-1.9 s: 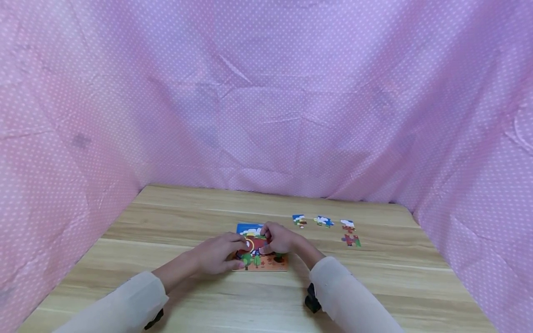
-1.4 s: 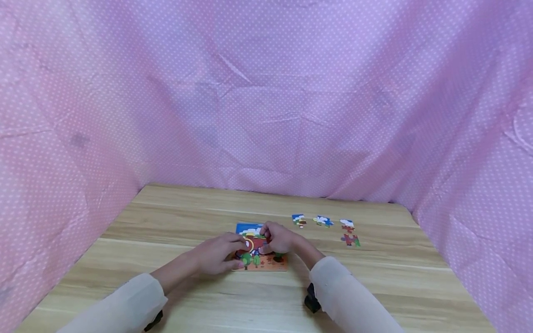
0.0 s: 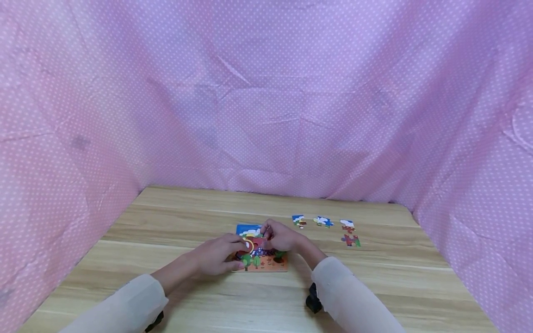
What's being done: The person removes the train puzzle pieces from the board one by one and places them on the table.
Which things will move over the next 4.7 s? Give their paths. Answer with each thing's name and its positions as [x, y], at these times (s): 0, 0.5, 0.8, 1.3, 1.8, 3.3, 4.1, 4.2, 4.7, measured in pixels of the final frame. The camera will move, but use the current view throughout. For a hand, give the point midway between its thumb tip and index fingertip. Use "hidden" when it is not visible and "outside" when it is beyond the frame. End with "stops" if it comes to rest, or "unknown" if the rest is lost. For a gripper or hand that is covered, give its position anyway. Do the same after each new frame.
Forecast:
red puzzle piece with purple wheel: [259, 246] [259, 245] [260, 245] [259, 244] [259, 245] [260, 244] [281, 230] [285, 229] [304, 231]
right hand: [259, 242] [260, 239] [260, 238] [259, 237] [262, 243] [265, 236] [284, 227] [288, 226] [308, 227]

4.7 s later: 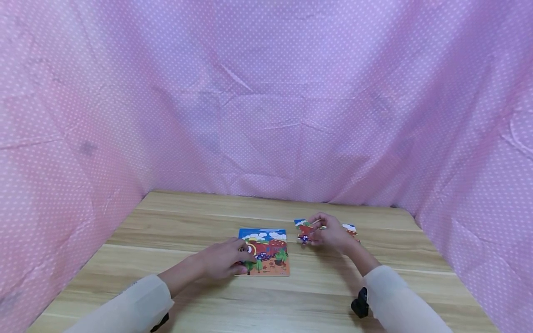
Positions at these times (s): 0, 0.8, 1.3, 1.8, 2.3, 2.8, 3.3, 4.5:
red puzzle piece with purple wheel: [306, 234] [326, 242] [331, 243] stops
right hand: [310, 231] [329, 238] [336, 241] [336, 243] [337, 242] [334, 235] [321, 232] [276, 240]

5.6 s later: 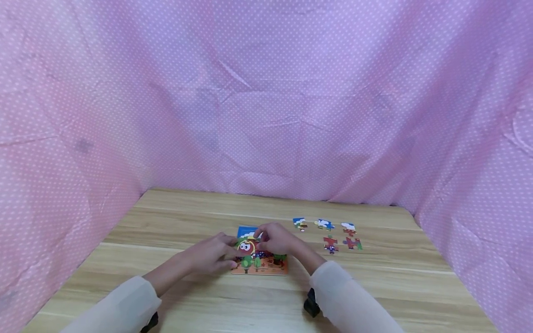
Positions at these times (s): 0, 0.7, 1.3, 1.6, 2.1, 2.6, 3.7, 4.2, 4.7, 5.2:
puzzle piece with train face: [246, 247] [246, 247] [246, 247] [246, 247] [245, 246] [247, 244] [274, 229] [297, 227] [304, 234] [306, 239]
right hand: [252, 246] [247, 250] [248, 251] [249, 251] [250, 248] [253, 243] [280, 227] [302, 226] [310, 232] [313, 237]

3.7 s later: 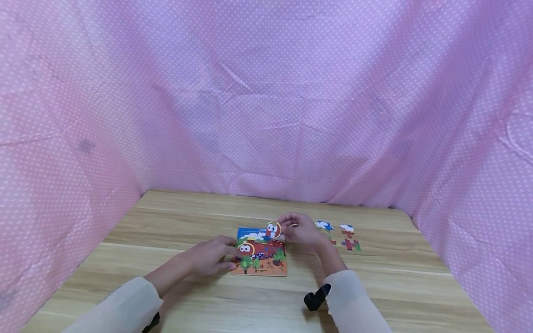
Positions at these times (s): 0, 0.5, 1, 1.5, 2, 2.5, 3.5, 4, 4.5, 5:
puzzle piece with train face: [274, 229] [296, 227] [303, 234] [305, 239] stops
left hand: [237, 264] [237, 264] [237, 264] [237, 263] [238, 262] [249, 266] [256, 274] stops
right hand: [279, 228] [301, 227] [309, 233] [312, 238] [305, 236] [291, 240] [275, 256] [269, 260] [272, 263] [273, 262]

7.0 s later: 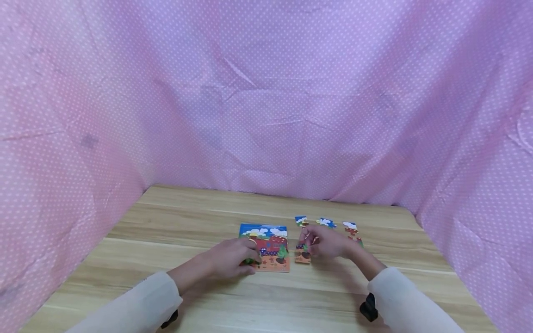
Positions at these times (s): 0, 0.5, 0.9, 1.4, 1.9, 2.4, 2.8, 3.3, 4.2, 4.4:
orange corner puzzle piece with tree: [303, 253] [326, 256] [347, 259] [363, 263] [364, 263] [363, 265] stops
right hand: [306, 251] [330, 253] [351, 255] [366, 260] [366, 260] [363, 262] [347, 254] [308, 247] [265, 262] [265, 264]

